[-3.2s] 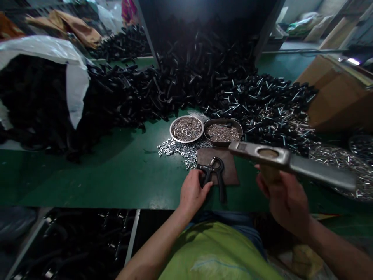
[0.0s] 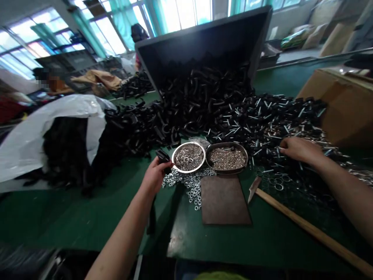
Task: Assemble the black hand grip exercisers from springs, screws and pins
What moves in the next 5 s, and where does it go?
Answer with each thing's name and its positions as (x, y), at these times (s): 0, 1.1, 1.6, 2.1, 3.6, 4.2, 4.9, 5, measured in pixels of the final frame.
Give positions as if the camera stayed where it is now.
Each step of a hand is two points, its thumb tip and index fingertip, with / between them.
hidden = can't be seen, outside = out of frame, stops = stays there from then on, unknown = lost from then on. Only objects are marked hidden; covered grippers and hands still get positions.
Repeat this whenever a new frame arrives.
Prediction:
black slotted grip handle: (163, 159) (191, 222) (192, 229) (214, 232) hidden (210, 228) (205, 222) (203, 222)
steel coil spring: hidden (220, 222) (218, 216) (221, 214) (223, 202) (208, 198) (200, 200) (197, 200)
adjusting screw with black knob: hidden hidden hidden hidden hidden (274, 154) (216, 214) (213, 212)
left hand: (171, 163)/(169, 160) (215, 226)/(213, 218) (213, 226)/(212, 221) (226, 225)/(222, 223) unknown
right hand: (279, 149)/(282, 150) (215, 230)/(217, 220) (218, 217)/(216, 209) (221, 220)/(215, 213) (229, 211)/(222, 209) (272, 159)/(270, 155) (217, 205)/(221, 220) (213, 215)/(212, 213)

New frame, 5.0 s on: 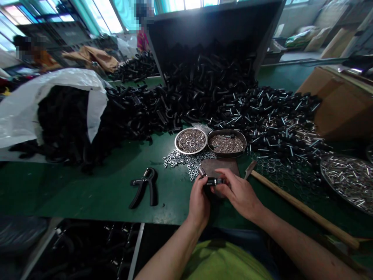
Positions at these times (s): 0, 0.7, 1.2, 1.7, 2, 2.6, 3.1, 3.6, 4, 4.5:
black slotted grip handle: (207, 189) (205, 186) (204, 179) (215, 184) (215, 184) (215, 185) (215, 186) (216, 188) (204, 185) (210, 188)
steel coil spring: (202, 172) (203, 171) (207, 162) (212, 167) (215, 169) (220, 174) (220, 175) (221, 175) (216, 166) (210, 166)
adjusting screw with black knob: (216, 181) (215, 183) (212, 177) (217, 191) (217, 190) (218, 190) (217, 190) (218, 191) (211, 183) (201, 172)
left hand: (207, 179)/(208, 178) (206, 178)/(209, 176) (218, 182)/(201, 172) (217, 194)/(213, 179) (219, 196)/(212, 179) (219, 195)/(214, 179) (219, 195)/(214, 179) (220, 197)/(219, 176) (205, 169)/(207, 169) (198, 168)/(208, 172)
right hand: (217, 182)/(214, 184) (220, 178)/(212, 178) (211, 169)/(210, 177) (179, 144)/(181, 144) (180, 144)/(180, 145) (210, 161)/(208, 161) (218, 177)/(212, 174) (231, 147)/(231, 148) (231, 141)/(231, 141) (217, 171)/(218, 174)

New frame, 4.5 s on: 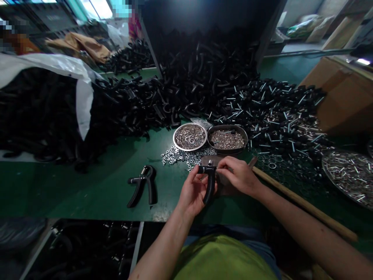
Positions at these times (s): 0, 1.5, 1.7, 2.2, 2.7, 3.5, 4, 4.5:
wooden-handled hammer: (298, 199) (298, 199) (298, 199) (288, 185) (270, 182) (303, 195) stops
black slotted grip handle: (210, 187) (210, 175) (216, 183) (215, 181) (215, 179) (234, 189) (236, 192) (237, 202)
black hooked grip handle: hidden hidden hidden hidden hidden hidden (137, 133) (186, 222)
steel coil spring: (210, 163) (218, 165) (222, 170) (222, 170) (223, 170) (230, 165) (229, 167) (228, 175)
adjusting screw with black knob: (201, 170) hidden (218, 186) (218, 185) (219, 184) hidden hidden hidden
left hand: (198, 166)/(208, 170) (222, 182)/(217, 167) (221, 192)/(219, 172) (221, 192)/(214, 174) (221, 192)/(214, 174) (201, 163)/(201, 154) (139, 130)/(136, 132) (193, 195)/(192, 199)
right hand: (218, 169)/(219, 171) (221, 176)/(219, 177) (230, 173)/(227, 173) (269, 177)/(268, 175) (254, 181)/(244, 173) (228, 174)/(227, 172) (231, 175)/(230, 174) (236, 179)/(230, 179)

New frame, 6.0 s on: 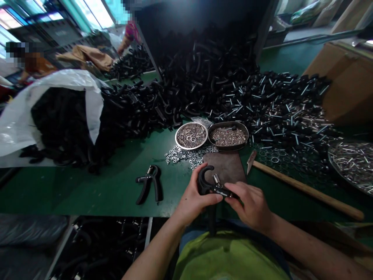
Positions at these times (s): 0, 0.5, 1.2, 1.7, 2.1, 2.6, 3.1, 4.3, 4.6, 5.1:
wooden-handled hammer: (301, 187) (301, 187) (301, 187) hidden hidden hidden hidden (305, 183) (275, 188) (287, 200)
black slotted grip handle: (228, 204) (224, 206) (230, 209) (232, 197) stops
black hooked grip handle: (205, 190) (205, 191) (212, 194) (215, 189) (215, 189) (215, 189) (215, 189) (220, 170) (218, 180) (215, 183)
steel coil spring: (216, 180) (216, 182) (224, 184) (224, 171) stops
adjusting screw with black knob: (226, 193) hidden hidden (235, 180) stops
left hand: (222, 195)/(207, 165) (223, 200)/(209, 169) (230, 203)/(216, 174) (202, 154)/(202, 150) (182, 142)/(182, 141) (181, 143)/(181, 143) (187, 142)/(186, 143) (225, 180)/(228, 182) (223, 182)/(226, 183) (219, 189)/(216, 173)
right hand: (227, 195)/(223, 186) (214, 185)/(212, 194) (220, 187)/(222, 188) (221, 161)/(225, 163) (192, 142)/(190, 143) (188, 143)/(186, 144) (223, 156)/(222, 158) (270, 171)/(272, 169) (249, 175)/(240, 169) (260, 187)/(250, 176)

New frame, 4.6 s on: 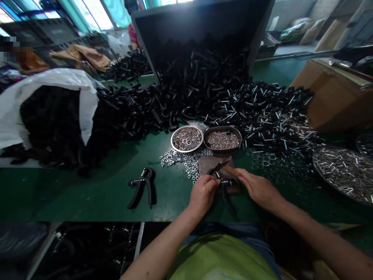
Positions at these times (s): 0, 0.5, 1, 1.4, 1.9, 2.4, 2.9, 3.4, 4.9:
wooden-handled hammer: (265, 191) (276, 202) (281, 200) (295, 183) (295, 183) (295, 183) (295, 183) (295, 183) (263, 176)
black slotted grip handle: (226, 199) (227, 200) (225, 197) (206, 188) stops
black hooked grip handle: (212, 184) (209, 187) (210, 186) (223, 188) (225, 192) stops
adjusting screw with black knob: (230, 182) (230, 183) (228, 181) (205, 174) (207, 175) (207, 175) (207, 175) (207, 175) hidden
left hand: (217, 185)/(220, 186) (213, 192)/(211, 176) (213, 188)/(215, 177) (225, 195)/(223, 186) (216, 146)/(216, 145) (220, 144)/(218, 142) (218, 141)/(218, 139) (214, 142)/(212, 144) (220, 180)/(217, 179)
right hand: (242, 178)/(234, 172) (252, 190)/(243, 179) (257, 190)/(249, 177) (247, 152)/(245, 152) (229, 142)/(230, 142) (234, 145)/(230, 142) (224, 166)/(222, 168) (222, 167)/(221, 168) (251, 170)/(243, 160)

